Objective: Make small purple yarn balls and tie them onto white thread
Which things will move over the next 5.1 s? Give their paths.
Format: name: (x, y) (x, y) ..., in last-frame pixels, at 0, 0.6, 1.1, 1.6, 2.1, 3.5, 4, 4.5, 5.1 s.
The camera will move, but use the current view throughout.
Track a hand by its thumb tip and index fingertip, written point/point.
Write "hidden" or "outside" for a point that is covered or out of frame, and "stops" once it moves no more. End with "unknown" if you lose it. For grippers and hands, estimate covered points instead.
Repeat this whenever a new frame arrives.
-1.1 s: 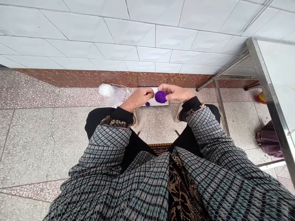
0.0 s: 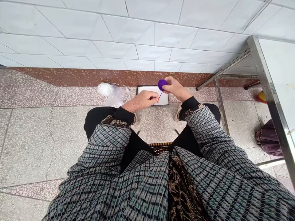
large purple yarn ball: (162, 85) (166, 76) (159, 96) (161, 94) (165, 79) (167, 104) (170, 106) (174, 104) (173, 105)
left hand: (156, 100)/(156, 104) (158, 103)/(156, 107) (151, 92)/(151, 96) (154, 95)/(155, 99) (154, 94)/(155, 99) (154, 98)/(156, 97) (149, 109)/(151, 109) (149, 109)/(151, 109) unknown
right hand: (159, 88)/(163, 82) (159, 78)/(166, 75) (159, 101)/(156, 92) (161, 98)/(160, 91) (162, 75)/(164, 76) (157, 101)/(158, 102) (159, 100)/(160, 103) (163, 100)/(164, 105) (162, 102)/(163, 107)

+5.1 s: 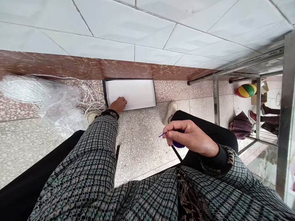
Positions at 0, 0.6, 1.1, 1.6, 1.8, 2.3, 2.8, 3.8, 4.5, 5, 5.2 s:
large purple yarn ball: (179, 141) (169, 109) (155, 104) (145, 100) (150, 94) (163, 93) (161, 105) (161, 110) (162, 90) stops
small purple yarn ball: hidden (142, 86) (145, 89) (135, 91) (137, 84) (152, 118) stops
right hand: (160, 137)/(161, 140) (161, 93)/(163, 98) (146, 93)/(149, 95) (135, 94)/(136, 94) (140, 87)/(141, 87) (147, 76)/(153, 79) (147, 84)/(148, 85) (141, 96)/(146, 99) (148, 92)/(153, 91) (153, 90)/(151, 87) (150, 92)/(149, 85)

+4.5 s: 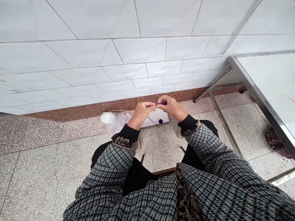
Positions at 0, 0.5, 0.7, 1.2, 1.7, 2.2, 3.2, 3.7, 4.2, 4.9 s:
large purple yarn ball: (164, 104) (165, 104) (166, 104) (166, 104) (166, 111) (168, 111) (164, 115) stops
left hand: (158, 106)/(156, 108) (156, 106)/(155, 108) (160, 107)/(158, 108) (160, 105)/(157, 107) (164, 100)/(156, 108) (161, 107)/(157, 110) (152, 103)/(151, 105) (158, 103)/(154, 106) (154, 104)/(153, 107) (157, 108)/(158, 110)
right hand: (157, 106)/(159, 105) (159, 105)/(157, 103) (158, 106)/(157, 102) (159, 105)/(157, 100) (156, 106)/(156, 100) (156, 104)/(158, 105) (154, 110)/(157, 113) (150, 103)/(158, 110) (152, 103)/(157, 111) (153, 104)/(158, 112)

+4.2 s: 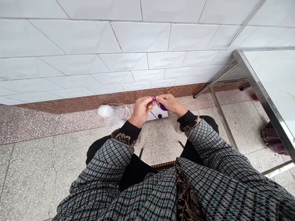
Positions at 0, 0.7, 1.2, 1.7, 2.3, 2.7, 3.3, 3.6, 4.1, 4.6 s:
large purple yarn ball: (164, 107) (165, 108) (165, 108) (166, 108) (174, 98) (169, 102) (162, 99) (160, 101) (166, 96) (165, 94)
left hand: (154, 99)/(153, 102) (157, 102)/(158, 104) (156, 101)/(158, 105) (154, 100)/(157, 102) (154, 99)/(156, 102) (156, 100)/(156, 91) (159, 104)/(162, 94) (156, 103)/(159, 96) (160, 101)/(161, 101) (163, 112)/(164, 116)
right hand: (152, 97)/(157, 105) (153, 98)/(158, 106) (155, 98)/(159, 106) (151, 99)/(159, 107) (168, 75)/(173, 90) (161, 82)/(165, 94) (160, 88)/(162, 97) (156, 97)/(158, 101) (162, 91)/(163, 96) (162, 95)/(166, 90)

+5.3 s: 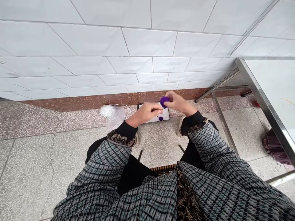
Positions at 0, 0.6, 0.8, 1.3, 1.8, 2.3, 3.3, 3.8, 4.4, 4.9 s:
large purple yarn ball: (165, 102) (164, 105) (162, 108) (160, 115) (163, 99) (169, 88) (160, 110) (162, 107) (165, 93) (168, 89)
left hand: (162, 112)/(161, 115) (160, 110)/(159, 114) (154, 103)/(153, 107) (155, 104)/(153, 108) (161, 115)/(160, 119) (156, 107)/(156, 111) (153, 104)/(152, 108) (158, 113)/(156, 117) (163, 117)/(160, 121) (159, 110)/(158, 113)
right hand: (161, 105)/(165, 99) (161, 108)/(161, 102) (163, 112)/(158, 105) (161, 117)/(158, 110) (162, 101)/(164, 95) (168, 88)/(167, 86) (161, 113)/(158, 105) (160, 111)/(161, 104) (162, 93)/(167, 91) (165, 89)/(166, 85)

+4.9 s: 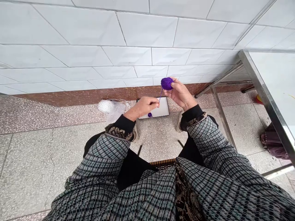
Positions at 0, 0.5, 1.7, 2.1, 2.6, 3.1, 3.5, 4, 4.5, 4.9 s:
large purple yarn ball: (167, 83) (158, 107) (162, 102) (163, 88) (167, 84) (163, 93) (162, 97) (163, 91) (161, 99) (160, 94)
left hand: (158, 104)/(157, 108) (151, 97)/(151, 102) (157, 105)/(155, 109) (160, 110)/(157, 114) (157, 104)/(155, 108) unknown
right hand: (165, 82)/(165, 79) (160, 111)/(155, 104) (160, 106)/(160, 99) (161, 90)/(166, 86) (163, 86)/(168, 83) (162, 98)/(161, 90) (160, 99)/(163, 93) (161, 93)/(165, 88) (159, 104)/(159, 97) (159, 100)/(157, 93)

